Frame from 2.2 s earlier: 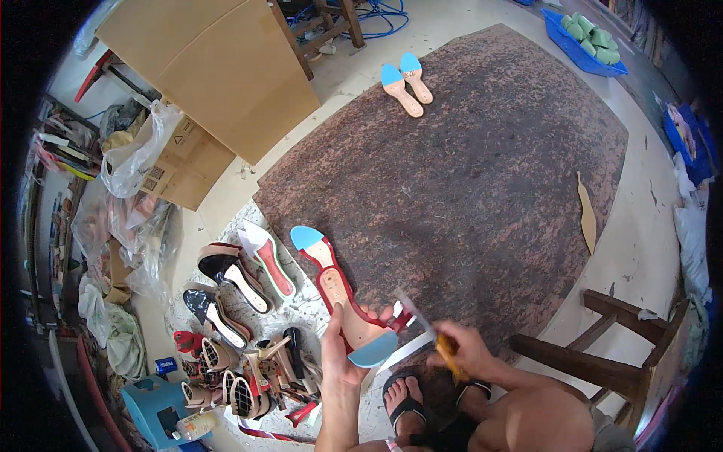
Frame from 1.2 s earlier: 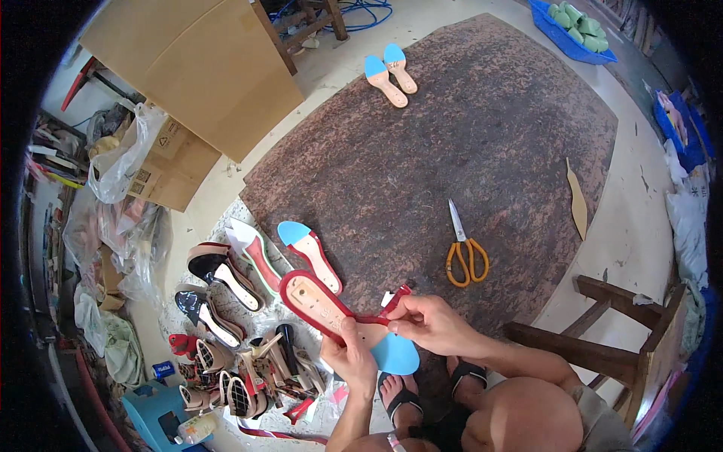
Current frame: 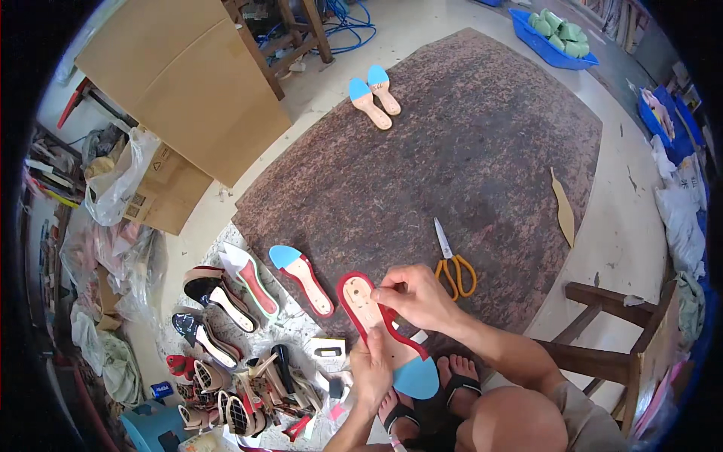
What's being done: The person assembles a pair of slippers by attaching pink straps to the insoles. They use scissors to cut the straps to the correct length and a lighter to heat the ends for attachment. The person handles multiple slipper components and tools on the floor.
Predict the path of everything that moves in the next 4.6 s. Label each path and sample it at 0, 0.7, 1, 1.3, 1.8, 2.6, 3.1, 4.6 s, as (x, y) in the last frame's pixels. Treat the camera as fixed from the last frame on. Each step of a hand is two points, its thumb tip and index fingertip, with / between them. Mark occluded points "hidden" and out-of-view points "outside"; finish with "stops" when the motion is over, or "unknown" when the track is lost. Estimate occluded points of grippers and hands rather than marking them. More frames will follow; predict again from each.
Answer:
red-edged insole with blue toe: (386, 336) (399, 352) (396, 340) (378, 330) (357, 341) (317, 335) (330, 334) (383, 252)
left hand: (372, 328)/(389, 327) (402, 347)/(414, 341) (392, 353)/(397, 333) (383, 349)/(368, 320) (377, 355)/(375, 342) (285, 312)/(312, 333) (297, 316)/(325, 325) (353, 307)/(354, 298)
right hand: (375, 297)/(382, 300) (376, 329)/(379, 300) (393, 314)/(385, 288) (396, 292)/(388, 301) (384, 328)/(398, 328) (363, 357)/(367, 352) (363, 330)/(357, 325) (396, 279)/(398, 260)

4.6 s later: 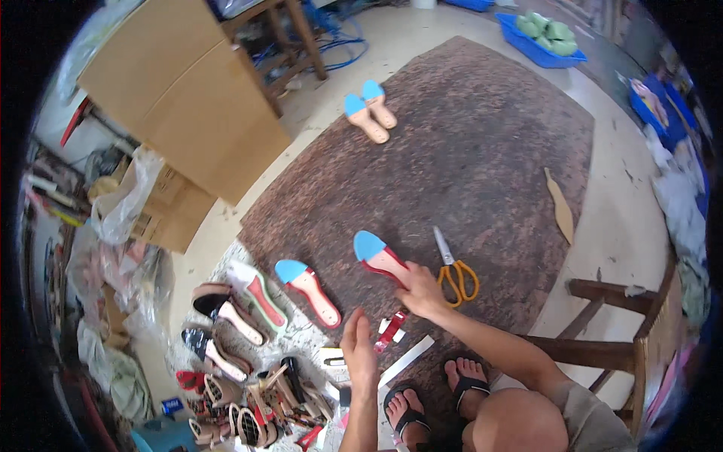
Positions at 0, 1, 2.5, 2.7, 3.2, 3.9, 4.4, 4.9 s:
red-edged insole with blue toe: (386, 263) hidden (385, 264) (385, 264) (385, 264) (400, 265) (376, 361) (374, 359)
red toe cover with pink backing: hidden (657, 379) (370, 332) (351, 334) (371, 333) (336, 351) (362, 331) (362, 329)
left hand: (361, 318)/(361, 309) (455, 300)/(463, 295) (358, 330)/(378, 312) (329, 335)/(344, 314) (353, 336)/(365, 315) (304, 355)/(323, 334) (325, 345)/(353, 327) (323, 348)/(350, 330)
right hand: (400, 289)/(401, 270) (654, 395)/(669, 374) (391, 355)/(377, 333) (416, 321)/(422, 293) (395, 334)/(393, 305) (397, 266)/(389, 254) (387, 361)/(384, 362) (384, 362)/(380, 361)

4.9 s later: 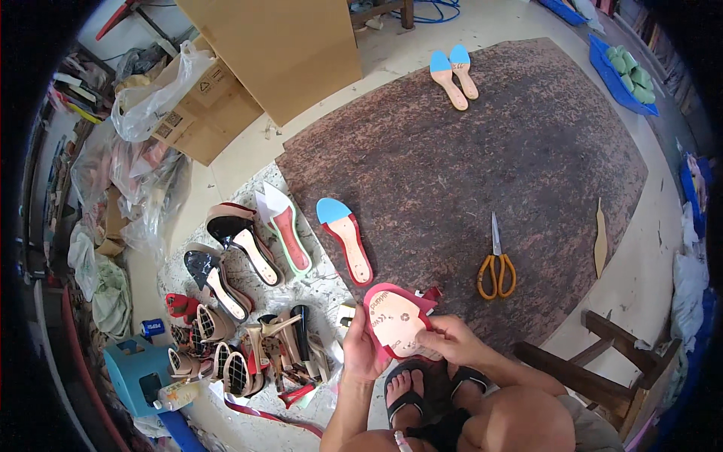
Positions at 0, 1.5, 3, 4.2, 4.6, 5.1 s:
red-edged insole with blue toe: (404, 332) (407, 329) (406, 342) (250, 243) (250, 253) (250, 253)
red-edged insole with blue toe: (346, 240) (346, 240) (346, 240) (346, 240) (346, 240) (398, 251)
red toe cover with pink backing: (400, 296) (405, 305) (407, 298) (232, 228) (231, 235) (231, 235)
red toe cover with pink backing: hidden hidden (409, 284) (390, 300) (311, 315) (325, 320)
left hand: (353, 307)/(388, 294) (395, 321)/(401, 318) (406, 336)/(408, 311) (268, 264)/(251, 260) (294, 314)/(302, 291) (283, 317)/(307, 290)
right hand: (416, 338)/(408, 335) (420, 324)/(421, 319) (424, 289)/(419, 276) (396, 285)/(394, 279) (342, 264)/(350, 258) (399, 253)/(389, 236)

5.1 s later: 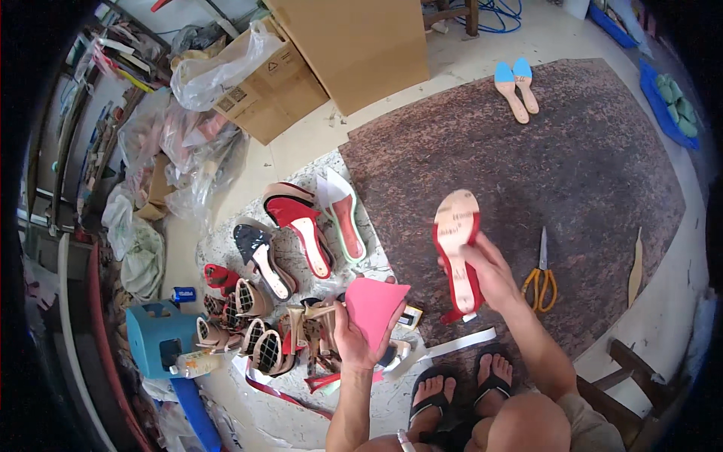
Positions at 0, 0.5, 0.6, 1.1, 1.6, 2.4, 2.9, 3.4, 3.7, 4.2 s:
red-edged insole with blue toe: (459, 250) (444, 331) (442, 332) (441, 333) (443, 331) (451, 328) (447, 306) (444, 352) (425, 338) (409, 275)
red toe cover with pink backing: (374, 308) (436, 293) (435, 294) (432, 295) (434, 295) (447, 304) (441, 275) (441, 311) (426, 287) (393, 246)
left hand: (335, 300)/(363, 277) (397, 296)/(426, 277) (395, 297)/(425, 277) (395, 299)/(422, 278) (391, 302)/(417, 278) (447, 320)/(447, 323) (465, 324)/(449, 289) (444, 328)/(448, 299) (415, 325)/(421, 303) (431, 295)/(392, 269)
right hand: (459, 252)/(451, 234) (460, 339)/(449, 335) (459, 339)/(448, 335) (456, 339)/(448, 337) (453, 338)/(448, 339) (466, 322)/(470, 318) (467, 306)/(458, 312) (414, 284)/(414, 242) (487, 205)/(488, 209) (420, 332)/(427, 320)

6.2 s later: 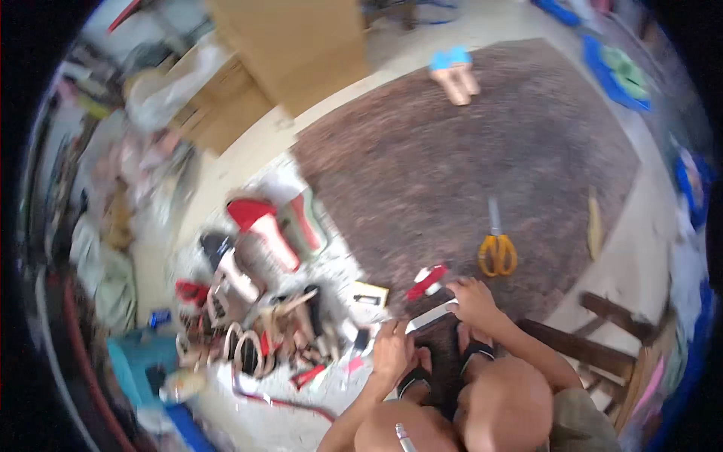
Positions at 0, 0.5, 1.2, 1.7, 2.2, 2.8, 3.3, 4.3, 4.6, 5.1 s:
white backing strip: (432, 315) (421, 321) (396, 334) (433, 313) stops
long red strip with pink backing: (277, 402) (277, 402) (253, 409) (307, 350) (394, 221) (374, 218) (482, 216) (480, 208) (446, 201) (431, 217)
left hand: (407, 335)/(402, 324) (257, 406)/(248, 416) (227, 399)/(231, 399) (262, 329)/(259, 307) (233, 187)/(229, 176) (233, 215)/(228, 207) (413, 250)/(418, 253) (404, 253)/(410, 263) (366, 274)/(367, 275) (337, 323)/(337, 321)
right hand: (448, 305)/(450, 286) (410, 345)/(404, 334) (412, 339)/(405, 328) (343, 359)/(334, 362) (510, 252)/(501, 254) (520, 222)/(515, 226) (422, 241)/(410, 228) (411, 235)/(406, 226) (437, 107)/(448, 100) (447, 94)/(458, 83)

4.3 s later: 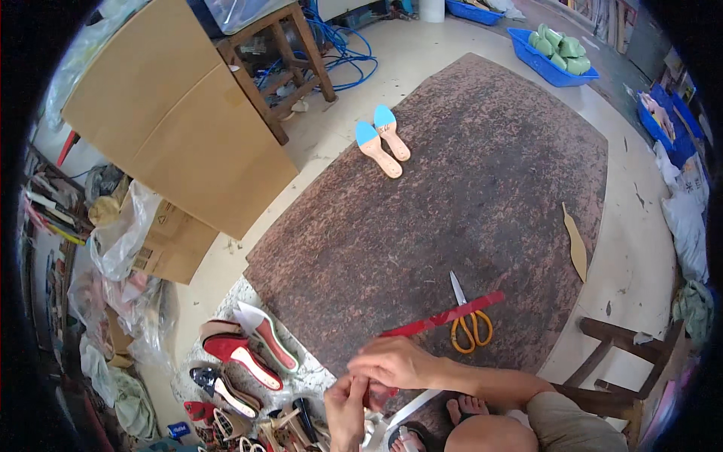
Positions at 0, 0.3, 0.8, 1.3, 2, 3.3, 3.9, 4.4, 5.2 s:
long red strip with pink backing: (424, 324) (392, 333) (399, 340) (421, 363) (447, 355) (433, 368) (447, 362) stops
bare insole with blue toe: (377, 150) (377, 150) (372, 148) (330, 300) (337, 293) stops
bare blue-toed insole with handwritten number: (391, 133) (391, 133) (391, 133) (391, 133) (394, 121) (349, 404) (359, 421) (366, 429) (362, 431)
left hand: (362, 374)/(372, 380) (334, 396)/(336, 396) (325, 435)/(326, 430) outside/(354, 451) outside (355, 404)/(351, 384) (349, 404)/(367, 404) (362, 408)/(378, 406) (354, 411)/(354, 401)
right hand: (359, 366)/(353, 356) (373, 193)/(384, 178) (384, 168)/(392, 151) (361, 324)/(364, 312) (395, 152)/(403, 142) (443, 337)/(431, 322) (378, 397)/(371, 399) (374, 407)/(372, 411) (369, 409)/(368, 399)

